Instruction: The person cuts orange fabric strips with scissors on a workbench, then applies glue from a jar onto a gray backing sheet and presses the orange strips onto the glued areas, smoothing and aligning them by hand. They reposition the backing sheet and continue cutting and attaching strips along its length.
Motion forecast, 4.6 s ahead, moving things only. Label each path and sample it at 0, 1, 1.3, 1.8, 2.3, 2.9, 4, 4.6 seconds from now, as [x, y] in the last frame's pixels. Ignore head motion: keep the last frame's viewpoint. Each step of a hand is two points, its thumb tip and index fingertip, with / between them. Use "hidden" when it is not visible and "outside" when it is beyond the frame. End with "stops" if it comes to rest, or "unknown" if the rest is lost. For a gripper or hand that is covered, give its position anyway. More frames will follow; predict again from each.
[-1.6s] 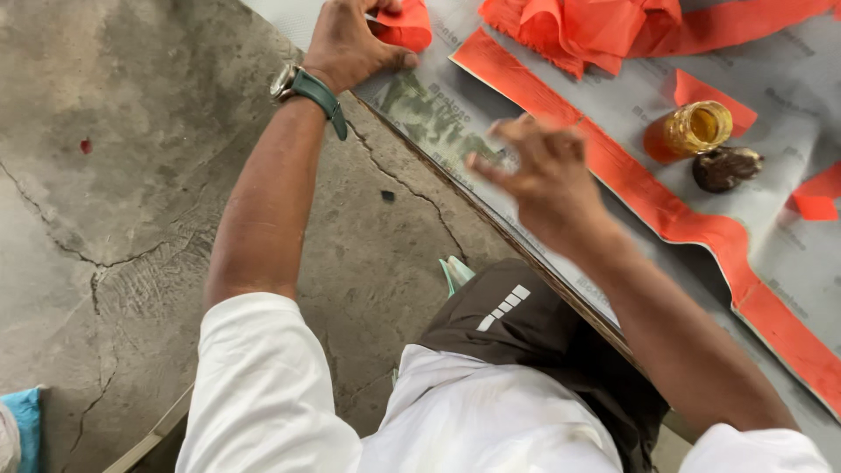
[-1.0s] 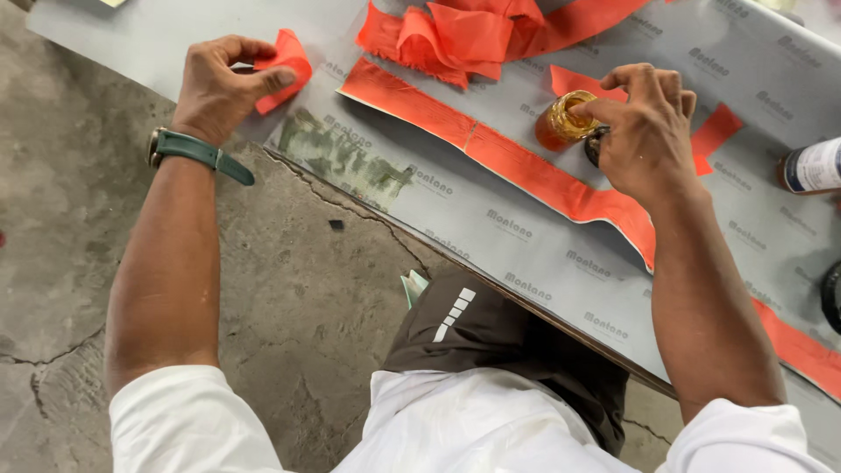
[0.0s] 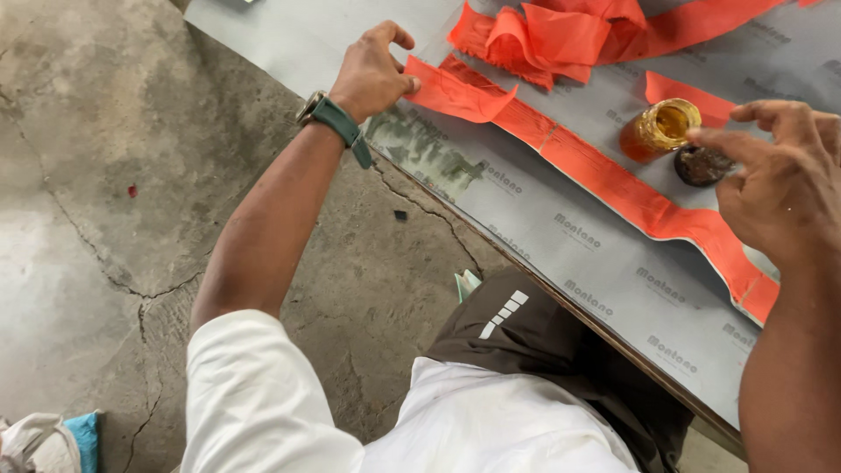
short orange fabric strip: [457, 93] [403, 34] [404, 32] [403, 31] [407, 31] [405, 36] [428, 29] [419, 43]
left hand: [416, 80]/[407, 46] [363, 29]/[344, 22] [361, 30]/[341, 8] [363, 27]/[341, 4] [366, 27]/[343, 3] [365, 38]/[348, 15] [400, 88]/[388, 53] [399, 87]/[387, 52]
right hand: [745, 180]/[705, 143] [476, 246]/[448, 163] [460, 227]/[427, 159] [446, 169]/[409, 127] [425, 140]/[386, 137] [693, 158]/[701, 124] [440, 146]/[385, 148] [488, 192]/[438, 192]

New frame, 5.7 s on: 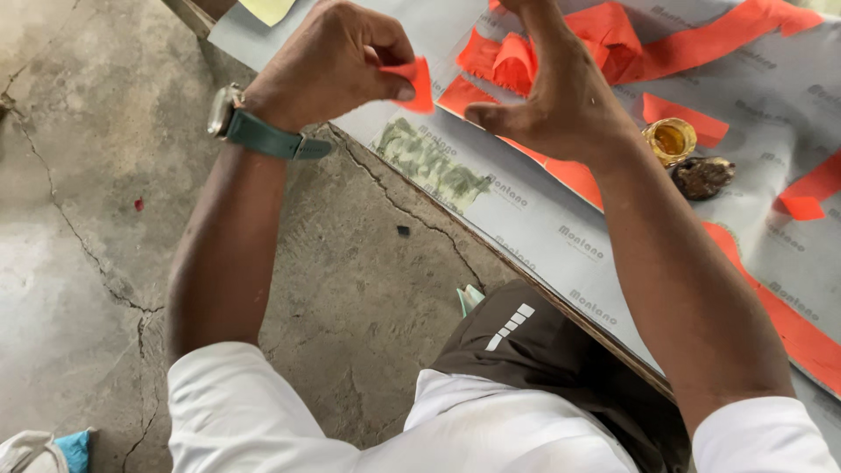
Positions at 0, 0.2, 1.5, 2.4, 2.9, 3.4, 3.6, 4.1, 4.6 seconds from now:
short orange fabric strip: [415, 84] [449, 122] [427, 164] [424, 164] [424, 165] [433, 171] [431, 170] [447, 176] [448, 175]
left hand: [407, 93]/[401, 69] [425, 125]/[421, 93] [396, 146]/[376, 114] [395, 146]/[372, 114] [361, 95]/[345, 83] [406, 154]/[398, 145] [406, 155]/[399, 143] [419, 180]/[413, 141] [438, 144]/[428, 113]
right hand: [473, 123]/outside [457, 158]/[449, 25] [459, 201]/[481, 153] [462, 205]/[484, 150] [501, 201]/[513, 157] [481, 231]/[485, 163] [469, 233]/[469, 168] [716, 226]/[830, 167] [671, 205]/[779, 118]

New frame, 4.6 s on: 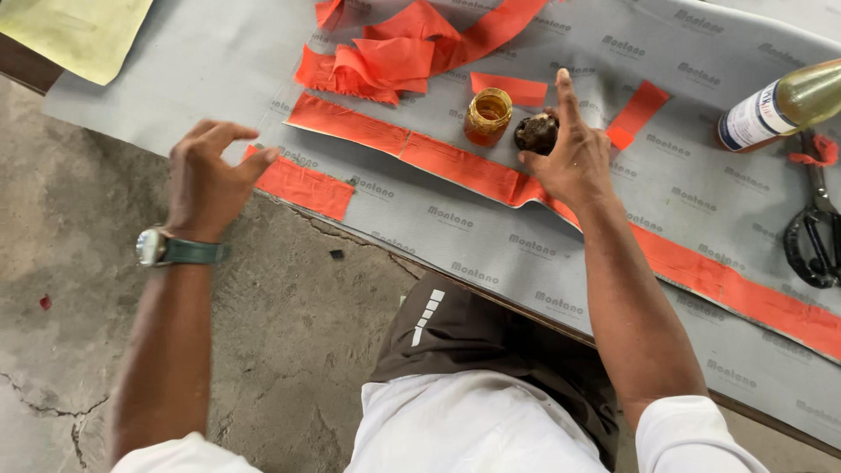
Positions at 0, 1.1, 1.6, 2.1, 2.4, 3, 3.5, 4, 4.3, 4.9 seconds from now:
glass jar of amber glue: [488, 117] [277, 157] [240, 152] [230, 160] [252, 179] [207, 155] [211, 136] [271, 163] [322, 157] [309, 165]
left hand: [288, 161]/[271, 134] [305, 178]/[275, 131] [269, 161]/[235, 134] [266, 170]/[230, 144] [263, 183]/[226, 159] [237, 167]/[196, 148] [255, 153]/[217, 129] [306, 182]/[270, 150] [294, 168]/[287, 136] [275, 146]/[242, 152]
right hand: [519, 163]/[568, 69] [364, 218]/[365, 142] [361, 220]/[365, 147] [360, 219]/[362, 149] [360, 220]/[362, 151] [360, 219]/[357, 151] [359, 220]/[356, 153] [350, 213]/[367, 128] [313, 189]/[317, 72] [318, 201]/[286, 93]

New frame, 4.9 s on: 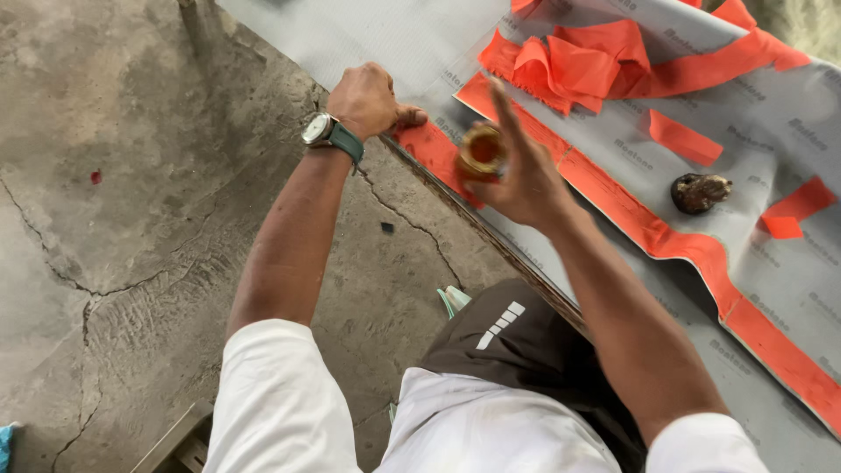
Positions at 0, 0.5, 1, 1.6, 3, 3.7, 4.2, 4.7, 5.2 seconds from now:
glass jar of amber glue: [482, 151] [455, 155] [451, 153] [506, 183] [476, 156] [509, 170] [525, 211] [543, 211] outside
left hand: [425, 114]/[386, 108] [401, 124]/[372, 119] [402, 135]/[370, 120] [392, 128]/[375, 112] [494, 265]/[477, 204] [425, 132]/[377, 42] [422, 139]/[372, 52] [413, 135]/[362, 54] [496, 84]/[485, 49]
right hand: [464, 186]/[502, 75] [444, 186]/[463, 89] [442, 184]/[479, 79] [486, 212]/[515, 109] [465, 187]/[489, 76] [484, 194]/[521, 84] [501, 233]/[544, 129] [528, 236]/[580, 136] outside

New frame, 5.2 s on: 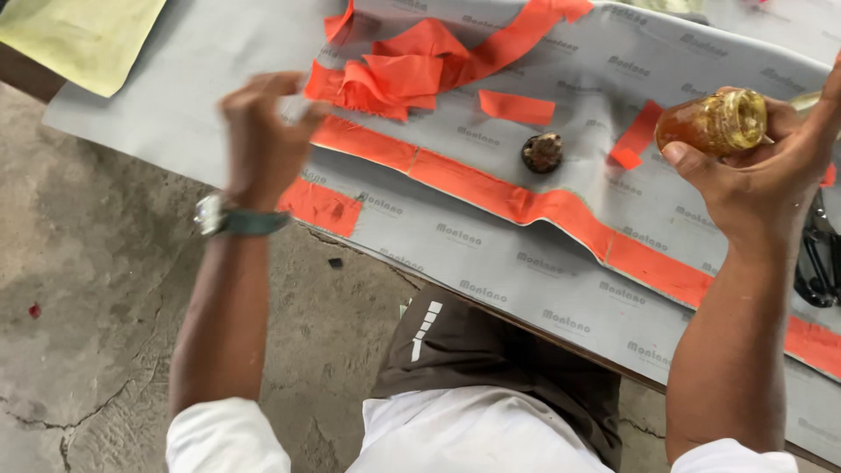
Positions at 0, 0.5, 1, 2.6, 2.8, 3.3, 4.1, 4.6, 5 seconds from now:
glass jar of amber glue: [711, 125] [696, 147] [639, 75] [611, 93] stops
long loose orange fabric strip: [510, 42] [489, 36] [454, 63] [413, 99] [416, 86] [411, 86] [381, 63] [488, 55] [488, 55]
black-handled scissors: [817, 250] [817, 250] [817, 250] hidden hidden [787, 149] [447, 118] [438, 122] [457, 134]
short orange fabric strip: hidden hidden hidden hidden hidden hidden hidden [342, 148] [402, 186]
left hand: [319, 110]/[297, 82] [426, 30]/[416, 21] [398, 120]/[397, 55] [323, 188]/[336, 159] [311, 179]/[328, 146] [312, 179]/[326, 150] [289, 150]/[307, 114] [330, 166]/[347, 129] [387, 190]/[414, 173]
right hand: [683, 160]/[830, 84] [659, 170]/[793, 102] [605, 102]/[699, 8] unknown

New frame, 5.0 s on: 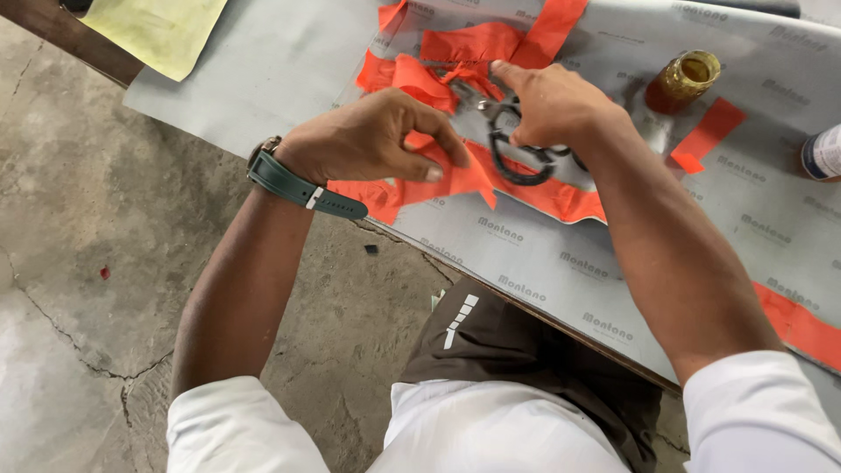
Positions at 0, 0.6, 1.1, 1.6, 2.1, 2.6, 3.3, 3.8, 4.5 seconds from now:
black-handled scissors: [506, 125] [525, 128] stops
short orange fabric strip: [449, 176] [494, 207] [467, 209] [440, 145] [432, 136] [441, 142] [444, 143] [447, 143] [444, 132]
left hand: [434, 180]/[462, 163] [454, 203]/[485, 185] [439, 206]/[439, 172] [446, 145]/[437, 112] [412, 151]/[405, 121] [452, 160]/[431, 147] [439, 180]/[421, 151] [442, 177]/[427, 149] [447, 178]/[426, 151]
right hand: [522, 144]/[505, 63] [525, 218]/[509, 139] [542, 250]/[557, 200] [759, 121]/[728, 84] [744, 103]/[696, 72] [731, 172]/[736, 115] [473, 357]/[476, 263] [468, 333]/[464, 242] [613, 165]/[595, 122]

